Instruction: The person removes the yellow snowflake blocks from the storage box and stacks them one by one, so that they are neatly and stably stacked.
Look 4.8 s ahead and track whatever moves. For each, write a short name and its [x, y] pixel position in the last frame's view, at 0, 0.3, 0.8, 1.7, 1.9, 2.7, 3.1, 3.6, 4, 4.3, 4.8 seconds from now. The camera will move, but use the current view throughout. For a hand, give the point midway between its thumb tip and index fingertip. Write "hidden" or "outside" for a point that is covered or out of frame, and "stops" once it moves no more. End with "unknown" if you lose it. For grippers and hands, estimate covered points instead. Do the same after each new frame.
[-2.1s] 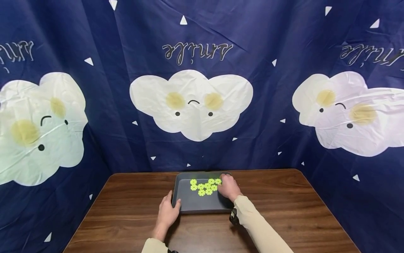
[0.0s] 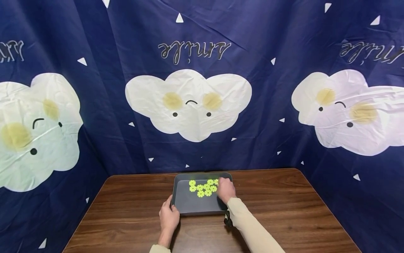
yellow snowflake block: hidden [229, 178] [247, 187] [248, 190] stops
right hand: [215, 188] [225, 181] [243, 186] [247, 190] [245, 191] [245, 191] [240, 185] [215, 176] [209, 185] [210, 189] [213, 190]

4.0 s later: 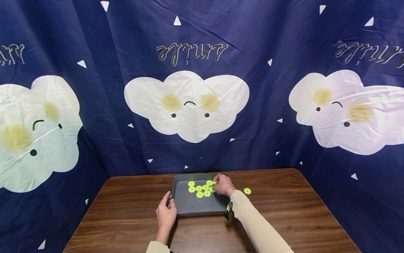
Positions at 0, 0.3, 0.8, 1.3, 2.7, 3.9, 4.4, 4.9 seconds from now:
yellow snowflake block: [212, 189] [211, 189] [212, 189] [213, 189] [234, 174] [247, 189] stops
right hand: [208, 186] [209, 190] [212, 191] [210, 191] [230, 174] [245, 189] stops

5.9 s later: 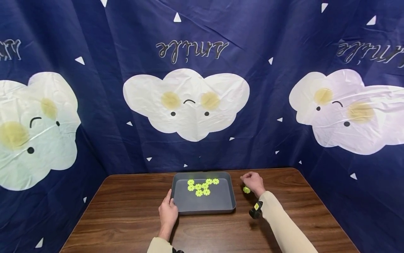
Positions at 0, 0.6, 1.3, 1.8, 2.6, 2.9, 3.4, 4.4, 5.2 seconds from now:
yellow snowflake block: [206, 192] [206, 192] [205, 192] [206, 192] [210, 193] [214, 185] [237, 172] [247, 188] [247, 189]
right hand: [237, 179] [206, 181] [200, 193] [200, 194] [203, 191] [208, 184] [233, 172] [245, 189] [245, 190]

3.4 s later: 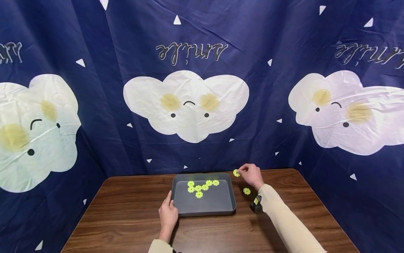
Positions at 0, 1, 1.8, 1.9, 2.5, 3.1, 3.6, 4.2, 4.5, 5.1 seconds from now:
yellow snowflake block: [237, 173] [247, 189] stops
right hand: [233, 173] [245, 190] [246, 191] [246, 192] [245, 191] [239, 180] [205, 177] [196, 195] stops

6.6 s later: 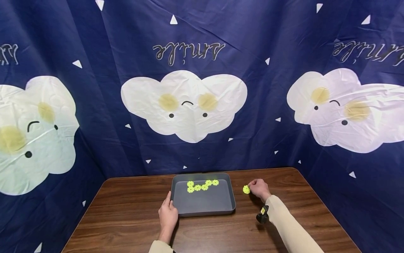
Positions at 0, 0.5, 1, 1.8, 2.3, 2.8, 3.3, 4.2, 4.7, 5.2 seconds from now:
yellow snowflake block: [198, 188] [198, 188] [198, 188] [198, 188] [198, 188] [196, 187] [196, 187] [207, 178] [231, 170] [245, 185]
right hand: [245, 188] [245, 189] [244, 190] [221, 173] [190, 184] [191, 188] [190, 188] [202, 176] [228, 168] [242, 184]

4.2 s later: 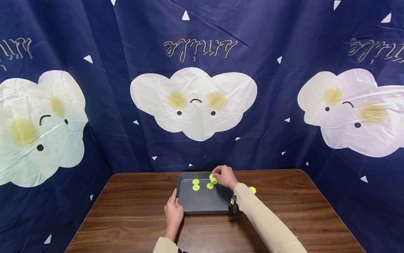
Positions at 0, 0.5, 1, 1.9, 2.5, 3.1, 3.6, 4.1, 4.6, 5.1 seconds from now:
yellow snowflake block: [213, 177] [238, 169] [251, 185] [252, 189] stops
right hand: [208, 174] [235, 168] [248, 184] [249, 189] [248, 184] [206, 180] [205, 187] stops

